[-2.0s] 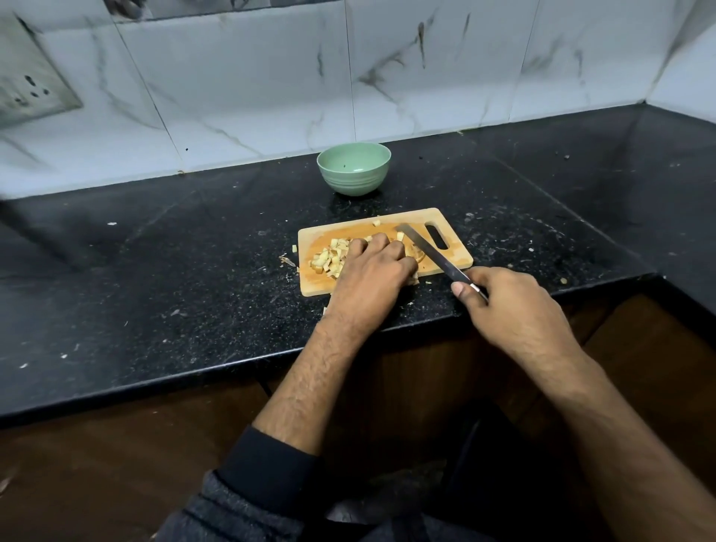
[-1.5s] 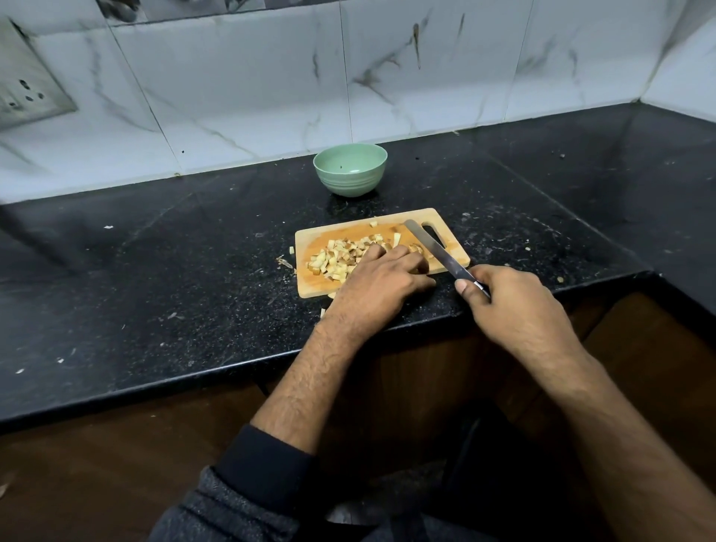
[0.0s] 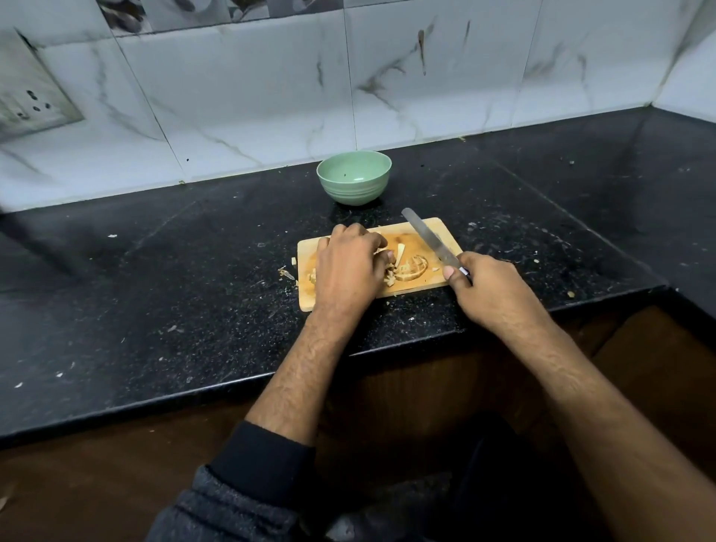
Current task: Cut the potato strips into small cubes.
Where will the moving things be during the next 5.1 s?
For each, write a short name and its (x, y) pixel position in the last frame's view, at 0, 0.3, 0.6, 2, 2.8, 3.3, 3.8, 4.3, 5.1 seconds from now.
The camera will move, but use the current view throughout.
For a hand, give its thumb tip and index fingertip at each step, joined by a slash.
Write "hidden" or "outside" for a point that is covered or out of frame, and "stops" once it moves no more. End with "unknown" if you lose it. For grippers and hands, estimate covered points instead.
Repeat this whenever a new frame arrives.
black-handled knife: (437, 246) (444, 250) (445, 254) (439, 257) (436, 251) (458, 238) (426, 257) (410, 230) (428, 257)
left hand: (390, 249)/(383, 241) (409, 247)/(396, 245) (405, 249)/(406, 249) (396, 245)/(399, 248) (406, 241)/(401, 242) (397, 233)/(401, 234) (353, 233)/(357, 232) (335, 208)/(350, 228) (346, 221)/(365, 231)
right hand: (446, 265)/(450, 265) (459, 270)/(459, 272) (460, 269)/(462, 275) (455, 264)/(459, 261) (452, 256)/(458, 253) (474, 247)/(476, 246) (448, 265)/(445, 271) (427, 234)/(427, 237) (451, 261)/(441, 252)

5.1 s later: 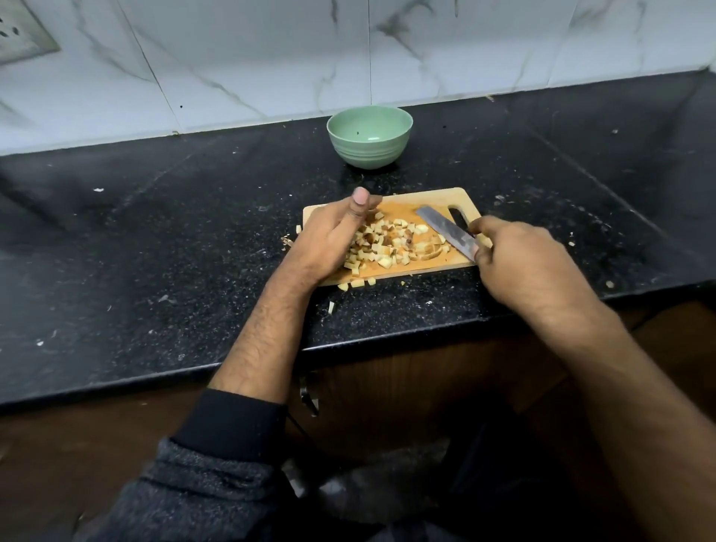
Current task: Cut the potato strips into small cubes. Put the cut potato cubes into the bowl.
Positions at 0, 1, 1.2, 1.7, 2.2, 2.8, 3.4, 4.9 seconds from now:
black-handled knife: (452, 234) (417, 221) (418, 231) (407, 235) (422, 215) (423, 218) (413, 212) (470, 240)
diced potato cubes: (387, 242) (389, 239) (389, 239) (382, 241) (369, 249) stops
left hand: (363, 187)/(381, 200) (385, 215)/(390, 209) (386, 217)/(392, 220) (381, 216)/(379, 211) (387, 209)/(388, 218) (389, 201)/(388, 209) (405, 225)/(415, 208) (321, 273)/(317, 274)
right hand: (478, 241)/(467, 229) (425, 239)/(424, 212) (429, 253)/(425, 224) (421, 258)/(416, 232) (445, 234)/(442, 215) (453, 234)/(446, 218) (429, 229)/(425, 215) (367, 292)/(329, 269)

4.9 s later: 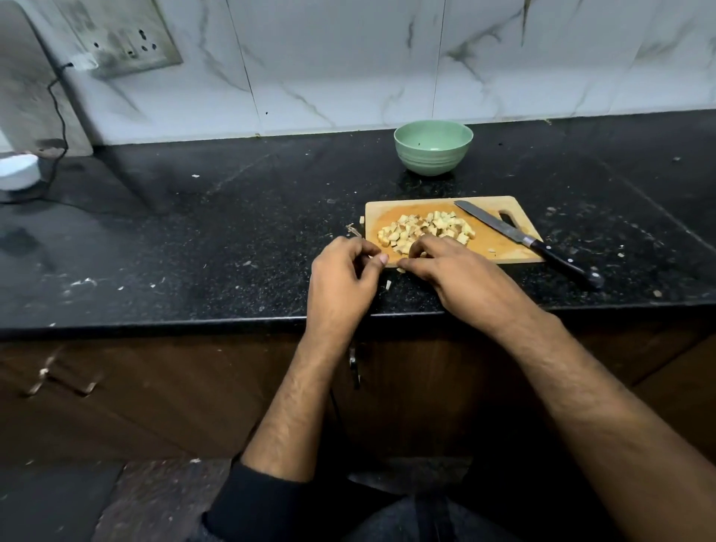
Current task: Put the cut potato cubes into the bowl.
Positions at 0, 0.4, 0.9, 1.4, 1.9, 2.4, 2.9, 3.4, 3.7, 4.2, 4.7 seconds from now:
diced potato cubes: (423, 229) (423, 229) (423, 229) (423, 229) (423, 229) (420, 198) (423, 197) (445, 168) (447, 145) (443, 91) (431, 141)
left hand: (385, 252)/(380, 253) (396, 285)/(390, 285) (394, 261)/(390, 264) (402, 229)/(395, 226) (427, 216)/(398, 203) (360, 183)/(401, 188) (389, 167)/(409, 192) (394, 124)/(425, 160) (394, 116)/(429, 144) (393, 78)/(432, 100) (384, 92)/(416, 102)
right hand: (422, 274)/(390, 251) (427, 278)/(411, 264) (445, 263)/(446, 257) (456, 265)/(459, 241) (467, 209)/(460, 204) (404, 239)/(409, 199) (409, 230)/(405, 221) (430, 181)/(425, 182) (431, 156)/(424, 153) (430, 92)/(426, 80) (435, 123)/(427, 114)

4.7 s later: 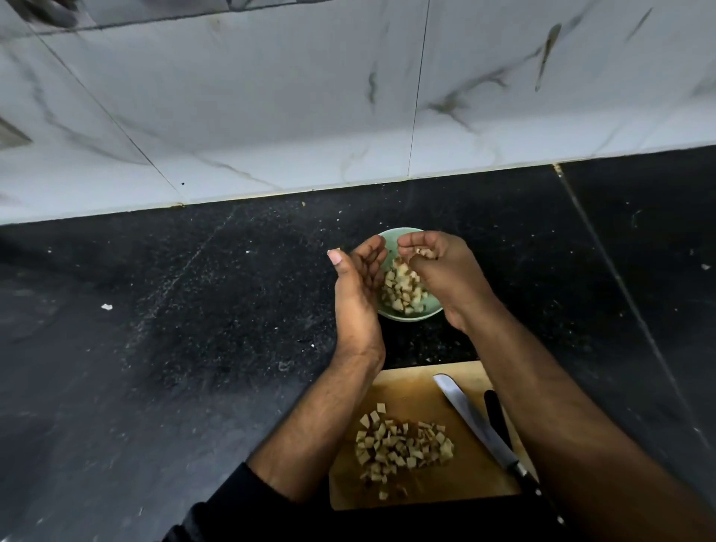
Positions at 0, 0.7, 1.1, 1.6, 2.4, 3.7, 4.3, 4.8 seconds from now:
left hand: (335, 255)/(382, 243) (327, 257)/(376, 243) (328, 261)/(372, 246) (321, 370)/(362, 342) (307, 468)/(334, 402) (342, 447)/(360, 398) (360, 338)/(383, 298) (342, 251)/(364, 231)
right hand: (410, 258)/(399, 242) (406, 202)/(401, 240) (426, 203)/(388, 242) (390, 376)/(384, 373) (337, 482)/(348, 410) (383, 409)/(391, 397) (404, 311)/(397, 322) (397, 256)/(391, 245)

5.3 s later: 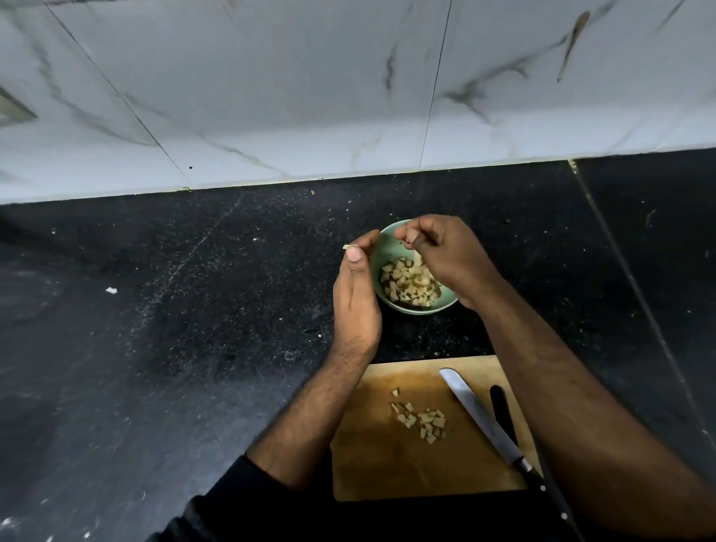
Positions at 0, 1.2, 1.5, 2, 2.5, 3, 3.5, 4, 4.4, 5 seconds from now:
left hand: (353, 244)/(378, 235) (353, 253)/(380, 244) (370, 258)/(393, 245) (366, 315)/(389, 293) (367, 400)/(395, 381) (343, 408)/(380, 392) (329, 408)/(368, 394) (398, 428)/(400, 407) (406, 416)/(404, 391) (396, 321)/(393, 298)
right hand: (407, 233)/(396, 235) (398, 275)/(402, 265) (412, 275)/(409, 265) (418, 308)/(412, 305) (421, 436)/(430, 392) (415, 431)/(418, 405) (418, 446)/(387, 426) (425, 420)/(411, 404) (428, 414)/(420, 400) (432, 260)/(419, 254)

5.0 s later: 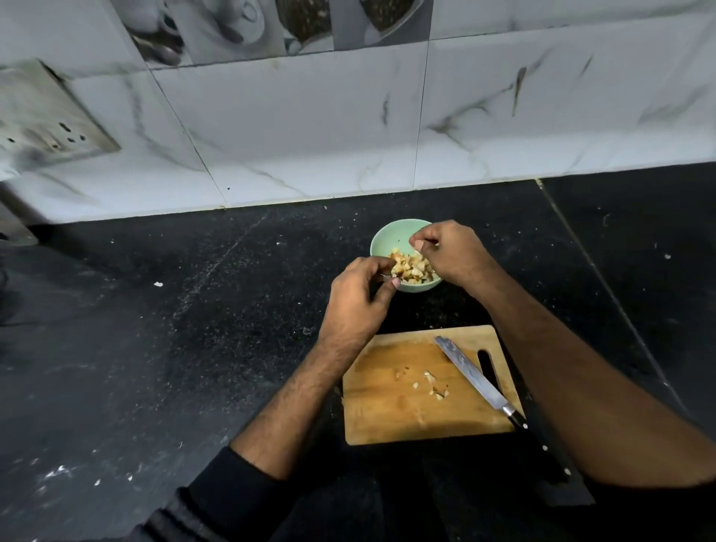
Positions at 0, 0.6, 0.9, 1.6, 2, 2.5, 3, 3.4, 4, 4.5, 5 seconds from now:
left hand: (394, 279)/(391, 263) (393, 284)/(391, 269) (399, 319)/(402, 315) (401, 380)/(406, 382) (415, 392)/(423, 388) (414, 384)/(417, 378) (398, 319)/(407, 316) (404, 260)/(397, 229) (406, 253)/(410, 241) (416, 334)/(417, 323) (417, 367)/(420, 354)
right hand: (421, 240)/(412, 237) (430, 246)/(419, 241) (429, 301)/(420, 299) (440, 394)/(435, 391) (444, 389)/(436, 383) (441, 388)/(436, 381) (438, 314)/(428, 307) (433, 239)/(414, 240) (437, 250)/(425, 244) (443, 334)/(434, 340) (441, 387)/(434, 384)

